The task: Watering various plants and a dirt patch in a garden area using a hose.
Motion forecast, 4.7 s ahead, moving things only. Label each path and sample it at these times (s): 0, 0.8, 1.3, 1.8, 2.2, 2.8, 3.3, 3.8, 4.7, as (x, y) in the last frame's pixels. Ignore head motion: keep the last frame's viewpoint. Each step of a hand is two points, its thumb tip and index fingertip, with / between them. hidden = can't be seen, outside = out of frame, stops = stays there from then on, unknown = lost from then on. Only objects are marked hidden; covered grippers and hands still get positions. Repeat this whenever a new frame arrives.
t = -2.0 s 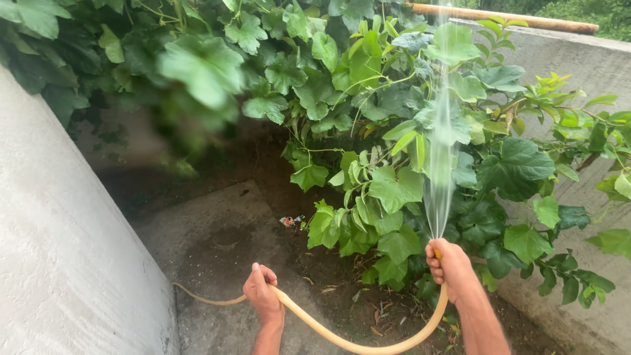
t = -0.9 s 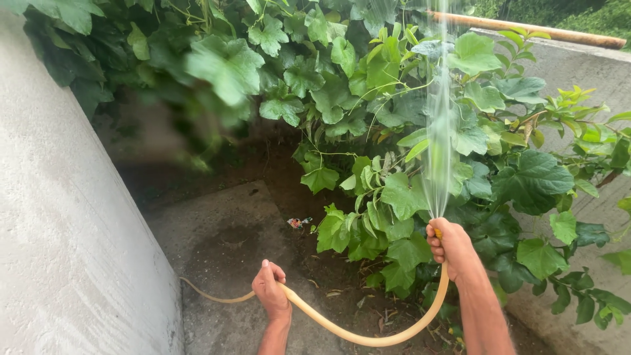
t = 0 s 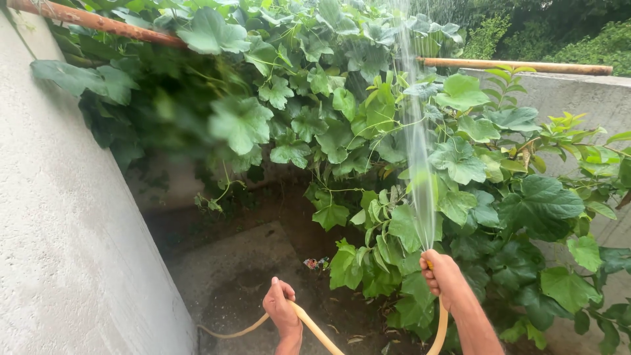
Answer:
yellow garden hose: (333, 349) outside outside outside outside (347, 341) (340, 326) (353, 312) (328, 301)
left hand: (274, 280)/(291, 295) (266, 282)/(283, 298) (264, 282)/(281, 297) (263, 285)/(280, 300) (260, 284)/(277, 300) (254, 279)/(270, 296) (256, 269)/(271, 286) (263, 261)/(279, 277) (265, 254)/(282, 267)
right hand: (424, 256)/(426, 267) (422, 248)/(422, 259) (418, 242)/(419, 253) (413, 234)/(415, 247) (406, 224)/(407, 235) (391, 202)/(393, 212) (376, 182)/(377, 191) (378, 176)/(380, 185) (380, 188)/(382, 197)

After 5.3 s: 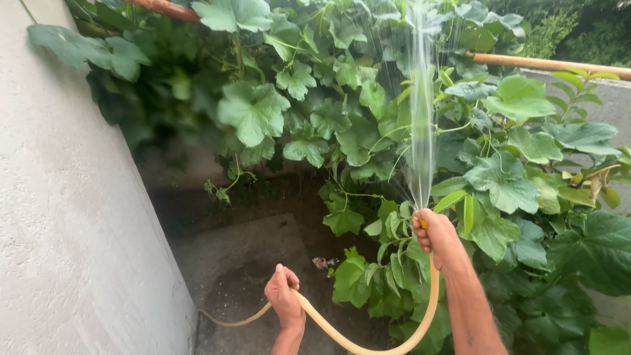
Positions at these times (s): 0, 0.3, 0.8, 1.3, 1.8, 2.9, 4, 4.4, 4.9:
yellow garden hose: (365, 351) (350, 349) outside outside outside outside (318, 344) (307, 325) (308, 323)
right hand: (419, 216)/(420, 226) (415, 219)/(416, 231) (415, 220)/(416, 233) (416, 224)/(417, 235) (420, 228)/(419, 238) (416, 230)/(417, 241) (404, 266)/(405, 277) (388, 275)/(391, 287) (414, 272)/(414, 283)

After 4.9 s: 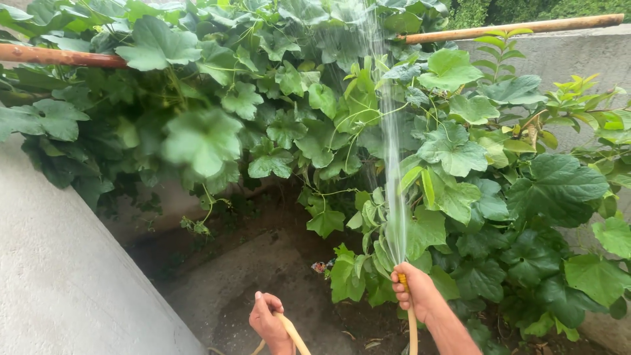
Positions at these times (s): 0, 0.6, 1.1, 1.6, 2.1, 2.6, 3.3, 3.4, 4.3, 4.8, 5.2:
yellow garden hose: (302, 348) (304, 350) (299, 353) outside outside outside outside outside outside outside outside
left hand: (257, 295)/(278, 307) (259, 292)/(279, 303) (253, 294)/(274, 302) (253, 297)/(272, 304) (260, 302)/(280, 310) (260, 308)/(280, 316) (260, 318)/(281, 329) (260, 316)/(282, 330) outside outside outside
right hand: (396, 269)/(398, 280) (411, 266)/(410, 278) (392, 279)/(393, 290) (401, 278)/(400, 289) (428, 294)/(425, 305) (445, 312)/(441, 322) outside outside outside outside outside

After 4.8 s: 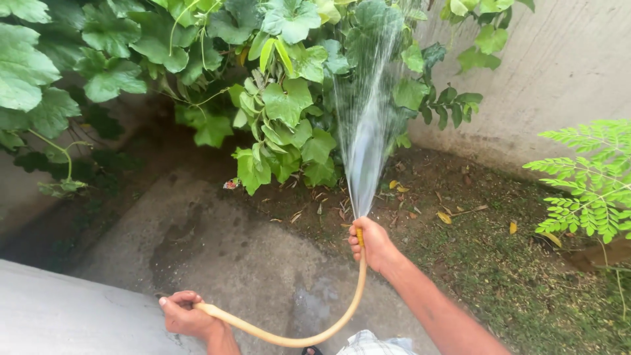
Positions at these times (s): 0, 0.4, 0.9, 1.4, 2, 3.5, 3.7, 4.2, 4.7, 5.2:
yellow garden hose: (300, 342) (295, 329) (291, 349) outside outside outside outside (202, 346) (211, 310) (196, 281)
left hand: (161, 303)/(191, 299) (160, 296)/(186, 293) (163, 286)/(188, 288) (141, 302)/(167, 302) (141, 314)/(167, 311) (99, 316)/(128, 313) (84, 309)/(113, 306) (67, 296)/(96, 291) (80, 270)/(108, 268) (69, 250)/(95, 249)
right hand: (355, 223)/(354, 233) (366, 216)/(363, 225) (333, 239)/(334, 249) (296, 251)/(299, 261) (314, 248)/(316, 257) (266, 248)/(268, 256) (250, 244)/(252, 251) (229, 241)/(231, 247) (236, 220)/(237, 225) (228, 204)/(228, 209)

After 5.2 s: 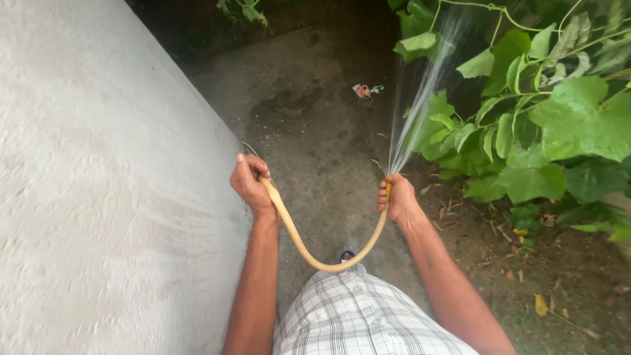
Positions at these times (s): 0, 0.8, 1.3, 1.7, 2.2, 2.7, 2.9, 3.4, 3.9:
yellow garden hose: (329, 268) (319, 232) (307, 222) (311, 212) (315, 203) stops
left hand: (238, 156)/(261, 172) (238, 121)/(260, 135) (238, 110)/(259, 125) (242, 113)/(264, 128) (274, 92)/(286, 114) (272, 97)/(284, 117) (276, 103)/(287, 122) stops
right hand: (387, 178)/(385, 185) (375, 160)/(374, 167) (370, 152)/(368, 158) (385, 137)/(382, 143) (390, 131)/(388, 136) (387, 133)/(383, 139) (388, 142)/(385, 147) (390, 148)/(387, 152) (404, 154)/(400, 157)

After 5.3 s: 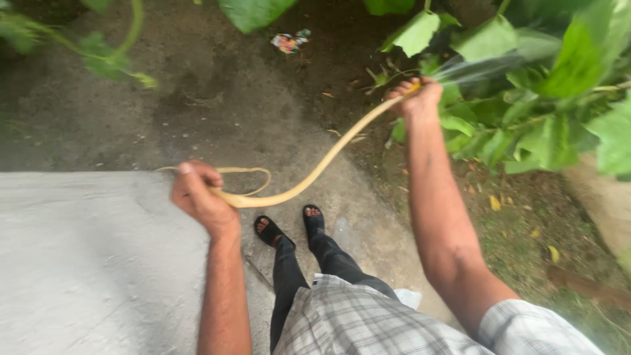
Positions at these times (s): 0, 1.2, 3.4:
yellow garden hose: (288, 195) (363, 172) outside
left hand: (183, 167)/(214, 182) (226, 136)/(205, 121) outside
right hand: (425, 78)/(420, 83) (472, 136)/(464, 137) outside

